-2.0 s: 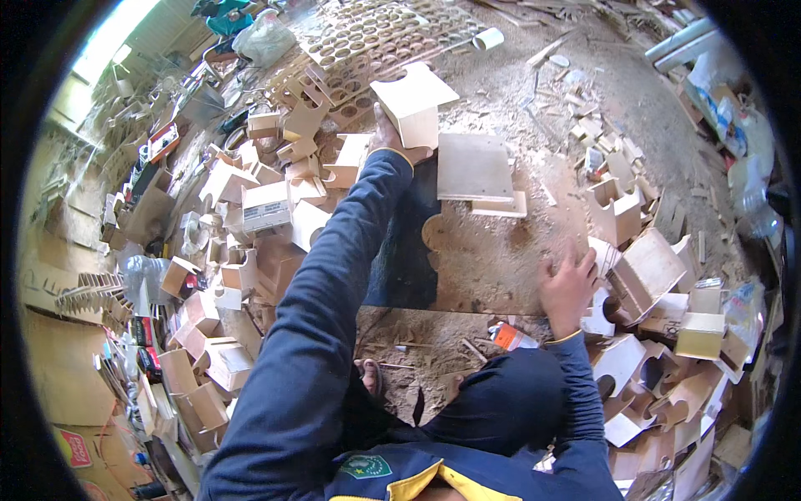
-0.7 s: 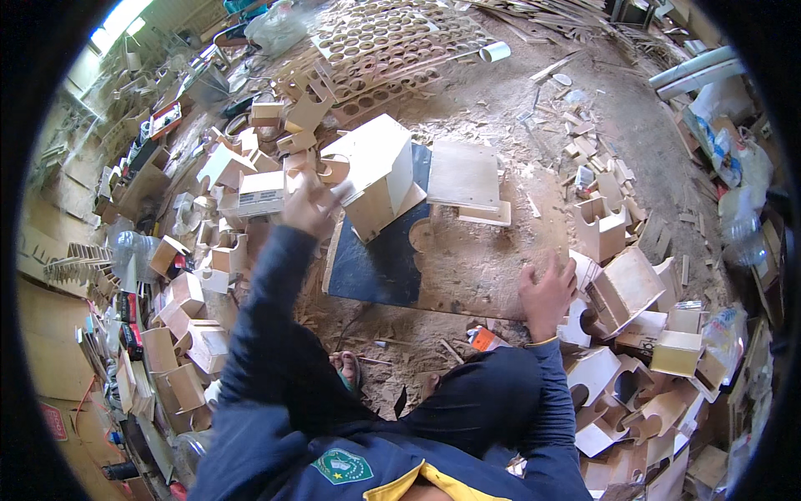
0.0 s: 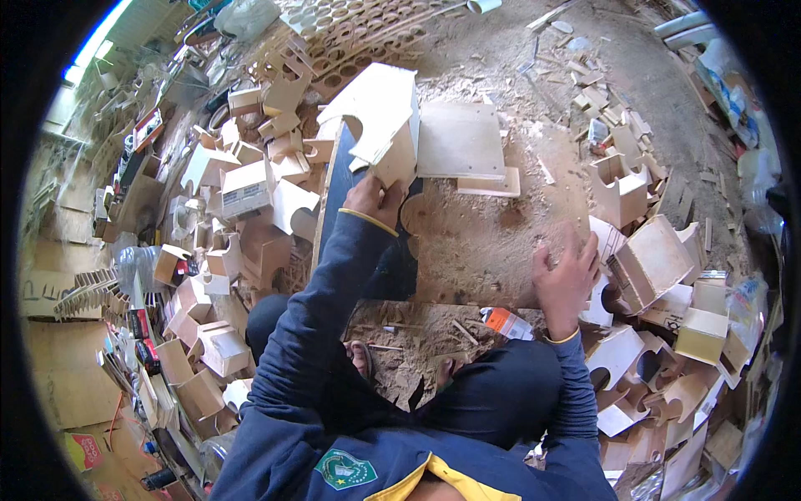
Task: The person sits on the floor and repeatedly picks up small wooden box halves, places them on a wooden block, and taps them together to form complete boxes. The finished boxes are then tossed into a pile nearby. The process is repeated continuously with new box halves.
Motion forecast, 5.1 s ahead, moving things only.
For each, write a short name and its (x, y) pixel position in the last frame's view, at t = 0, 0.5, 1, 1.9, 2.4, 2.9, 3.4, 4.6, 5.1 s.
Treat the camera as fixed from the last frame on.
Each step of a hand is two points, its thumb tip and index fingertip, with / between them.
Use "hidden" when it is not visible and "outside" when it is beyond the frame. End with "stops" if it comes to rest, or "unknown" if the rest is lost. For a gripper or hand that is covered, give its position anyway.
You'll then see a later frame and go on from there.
plain plywood box with arched cutout: (378, 119) (376, 98) (385, 61) (169, 317) (166, 326) stops
plywood box with black stamped logo: (209, 169) (209, 169) (209, 169) (209, 169) (211, 166) (166, 130) (369, 167) (388, 97) (388, 81)
left hand: (398, 184)/(388, 176) (415, 146)/(400, 145) (418, 75)/(419, 81) (180, 296)/(181, 301) (217, 160)/(217, 171) (196, 133)/(190, 123) (358, 135)/(348, 110) (404, 143)/(340, 82) (407, 124)/(348, 69)
right hand: (547, 250)/(572, 224) (552, 250)/(575, 223) (568, 230)/(584, 209) (596, 230)/(609, 207) (603, 246)/(616, 221) (586, 245)/(601, 222) (554, 242)/(579, 221) (551, 250)/(573, 224) (553, 250)/(574, 223)

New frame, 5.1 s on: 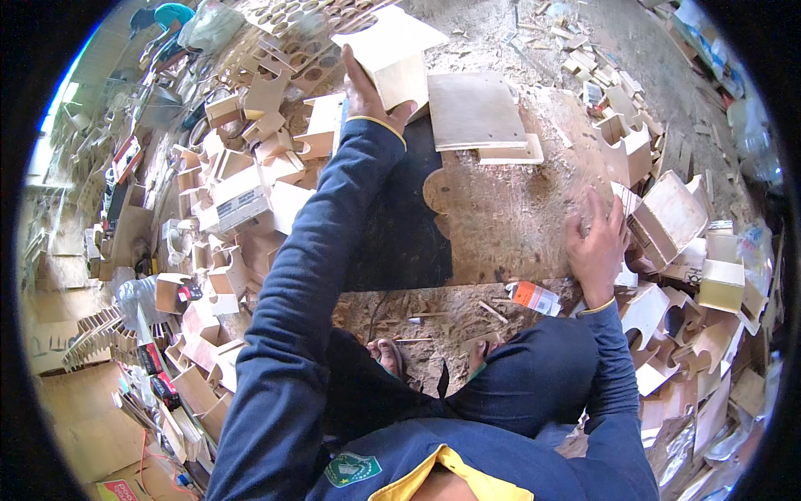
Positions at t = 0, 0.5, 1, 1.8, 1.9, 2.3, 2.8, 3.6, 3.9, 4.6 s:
plywood box with black stamped logo: (390, 56) (394, 50) (342, 38) (362, 127) (359, 125) (378, 108) (382, 92) (381, 44) (259, 76) (182, 329)
left hand: (409, 103)/(339, 51) (411, 94)/(348, 48) (335, 52)/(304, 22) (354, 66)/(309, 46) (347, 84)/(298, 60) (402, 175)/(384, 169) (415, 148)/(401, 148) (427, 78)/(426, 80) (276, 111)/(273, 106) (181, 311)/(181, 315)
right hand: (577, 216)/(594, 187) (572, 208)/(591, 184) (572, 216)/(589, 189) (573, 216)/(590, 189) (573, 217)/(590, 189) (575, 219)/(591, 191) (578, 219)/(593, 189) (583, 210)/(596, 185) (593, 203)/(604, 183) (617, 209)/(620, 182)

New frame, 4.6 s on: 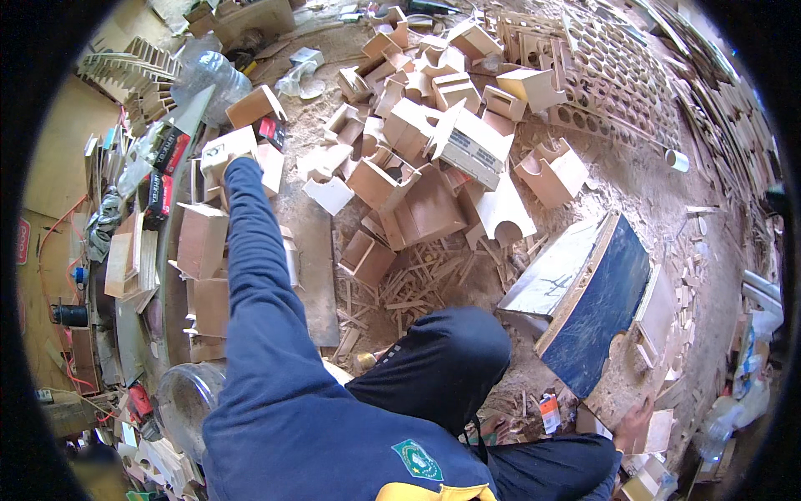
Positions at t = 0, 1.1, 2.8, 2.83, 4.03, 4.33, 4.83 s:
plywood box with reddish-brown sides: (423, 209) (415, 204) (657, 231) (658, 227) (658, 293) (660, 265) (664, 249)
left hand: (249, 138)/(241, 141) (390, 184)/(393, 191) (634, 266)/(629, 255) (635, 262)/(631, 252) (619, 313)/(662, 240) (631, 289)/(660, 226) (642, 272)/(665, 211)
right hand: (639, 406)/(651, 394) (631, 397)/(645, 390) (625, 397)/(642, 391) stops

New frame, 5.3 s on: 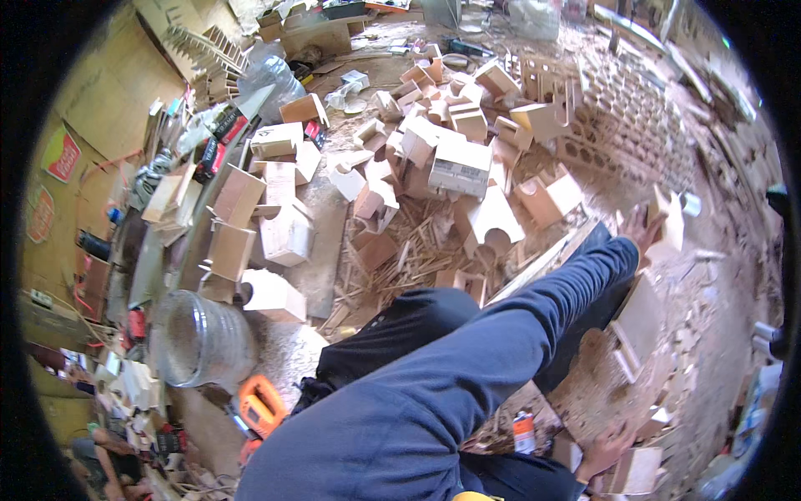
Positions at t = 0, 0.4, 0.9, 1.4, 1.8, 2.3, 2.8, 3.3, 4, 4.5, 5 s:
plywood box with reddish-brown sides: (666, 225) (451, 76) (244, 132) (245, 141) stops
plywood box with printed text label: (461, 167) (461, 167) (461, 167) (461, 167) (464, 175) (581, 160) (646, 272) (653, 266) (660, 233) (642, 253) (619, 264)
left hand: (646, 266)/(664, 211) (478, 103)/(437, 70) (254, 142)/(224, 132) (431, 141)/(444, 118) (447, 181)/(437, 191) (548, 183)/(541, 151) (632, 281)/(625, 264) (632, 287)/(625, 263) (645, 221)/(640, 230) (661, 217)/(672, 203) (692, 203)/(691, 184)
right hand: (616, 425)/(631, 421) (623, 430)/(638, 424) (626, 431)/(641, 422) (621, 443)/(637, 432) (616, 442)/(631, 433) (609, 428)/(627, 422) (605, 424)/(626, 418) stops

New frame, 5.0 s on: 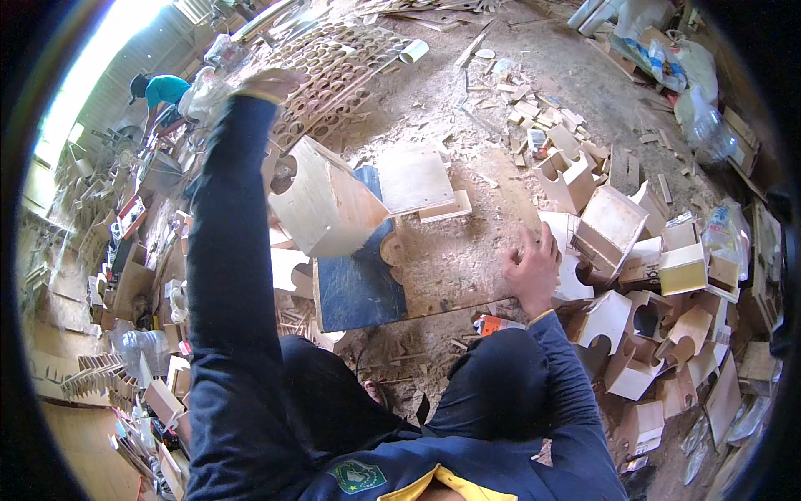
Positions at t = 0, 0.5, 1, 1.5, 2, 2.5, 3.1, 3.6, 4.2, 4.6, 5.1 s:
plywood box with printed text label: (325, 198) (337, 183) (346, 165) (346, 157) (349, 153) (349, 149) (349, 148) (350, 146) (367, 127) (371, 124) (374, 120)
left hand: (317, 89)/(313, 78) (352, 224)/(286, 174) (380, 200)/(304, 156) (379, 195)/(306, 155) (381, 186)/(309, 147) (381, 184)/(311, 145) (379, 182)/(311, 143) (381, 181)/(312, 141) (403, 170)/(340, 126) (403, 166)/(342, 121) (408, 162)/(349, 116)
right hand: (516, 253)/(526, 230) (515, 252)/(525, 227) (519, 254)/(526, 227) (521, 254)/(522, 225) (525, 252)/(523, 225) (527, 251)/(525, 225) (527, 254)/(525, 227) (529, 255)/(526, 227) (541, 238)/(536, 217) (525, 238)/(530, 220) (528, 232)/(528, 214)

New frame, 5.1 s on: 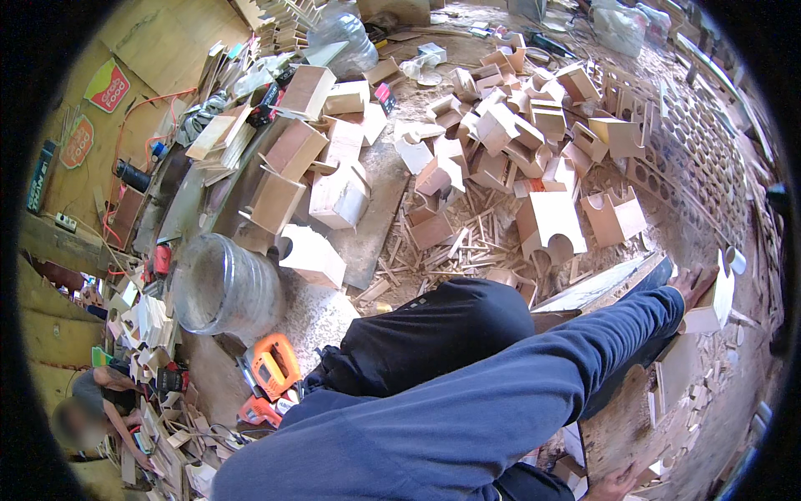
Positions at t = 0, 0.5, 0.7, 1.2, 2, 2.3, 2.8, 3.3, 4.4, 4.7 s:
plywood box with printed text label: (711, 297) (714, 291) (716, 280) (475, 81) (243, 182) stops
pale plywood box with semicircular notch: (552, 224) (552, 224) (552, 224) (552, 224) (552, 224) (552, 224) (548, 230) (613, 188) (690, 323) (692, 307)
left hand: (675, 334)/(712, 266) (677, 331)/(713, 263) (687, 315)/(714, 253) (484, 156)/(455, 86) (226, 204)/(193, 228) (517, 228)/(495, 186) (540, 241)/(523, 232) (586, 150)/(592, 141) (640, 337)/(642, 327) (649, 335)/(641, 328)

